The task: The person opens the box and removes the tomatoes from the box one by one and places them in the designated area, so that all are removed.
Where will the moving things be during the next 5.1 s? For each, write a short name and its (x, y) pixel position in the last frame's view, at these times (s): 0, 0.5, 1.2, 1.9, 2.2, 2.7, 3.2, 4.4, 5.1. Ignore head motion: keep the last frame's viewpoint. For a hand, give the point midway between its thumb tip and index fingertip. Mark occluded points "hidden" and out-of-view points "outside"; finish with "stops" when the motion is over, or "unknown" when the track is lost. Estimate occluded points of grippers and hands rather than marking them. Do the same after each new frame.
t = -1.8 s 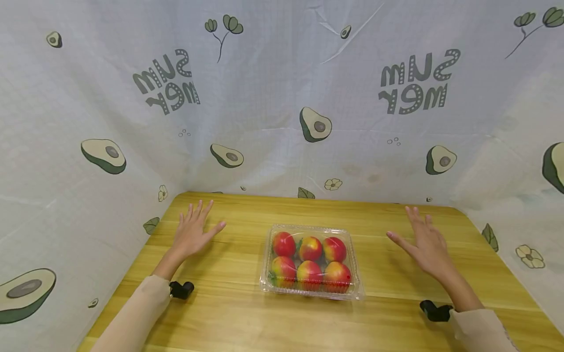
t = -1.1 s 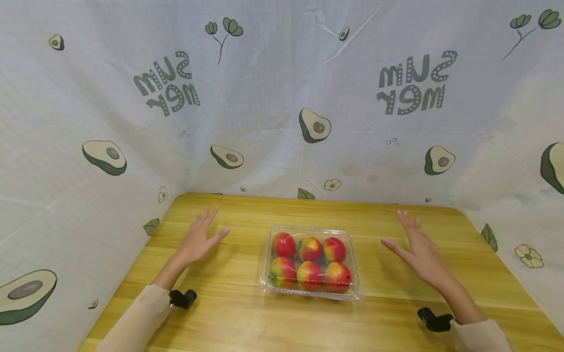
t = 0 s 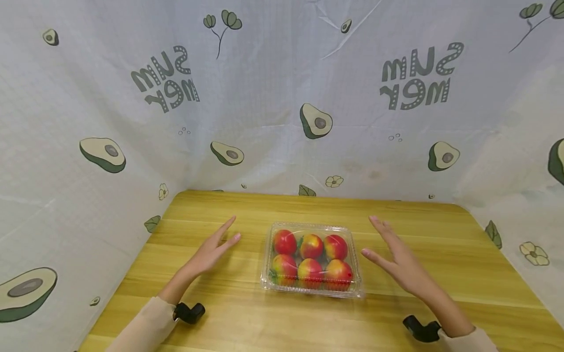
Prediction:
left hand: (246, 226) (251, 232) (255, 240) (259, 251) (260, 257) (267, 272) (270, 278) stops
right hand: (378, 235) (363, 241) (347, 253) (328, 265) (322, 269) (317, 272) (315, 275) stops

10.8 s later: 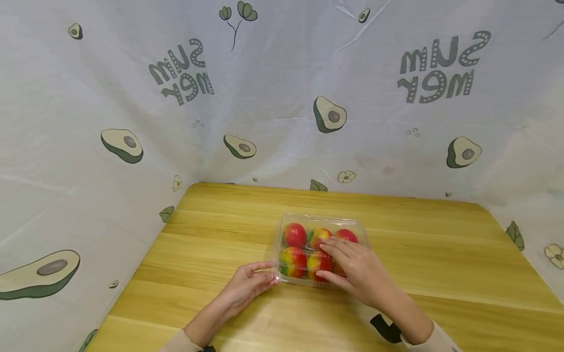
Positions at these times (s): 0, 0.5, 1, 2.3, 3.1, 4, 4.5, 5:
right hand: (329, 262) (334, 255) (338, 251) (363, 231) (382, 210) (383, 191) (383, 184) (382, 180)

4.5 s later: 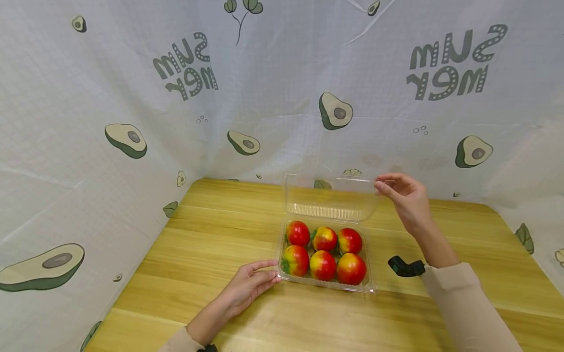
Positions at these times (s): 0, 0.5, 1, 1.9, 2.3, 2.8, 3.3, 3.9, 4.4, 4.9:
right hand: (389, 184) (389, 179) (390, 176) (383, 170) (382, 169) (379, 171) (376, 175) (377, 178) (375, 184) (375, 189)

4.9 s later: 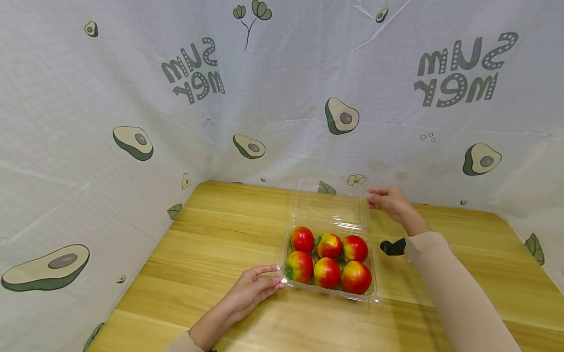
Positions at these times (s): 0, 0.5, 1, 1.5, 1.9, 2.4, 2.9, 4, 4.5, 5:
left hand: (289, 276) (289, 277) (290, 278) (291, 276) (291, 276) (289, 273) (285, 260) (290, 244) (295, 244) (297, 246)
right hand: (380, 195) (379, 200) (378, 203) (378, 206) (380, 207) (388, 203) (397, 205) (400, 223) (392, 241) (380, 262)

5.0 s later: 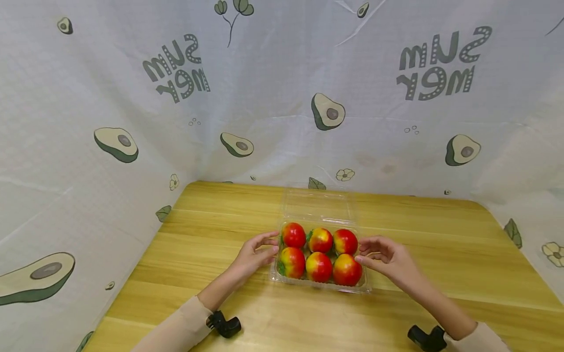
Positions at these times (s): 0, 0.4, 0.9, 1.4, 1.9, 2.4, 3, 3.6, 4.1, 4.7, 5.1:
right hand: (370, 253) (364, 260) (359, 265) (356, 270) (356, 271) (356, 272) (358, 270) (360, 267) (365, 266) stops

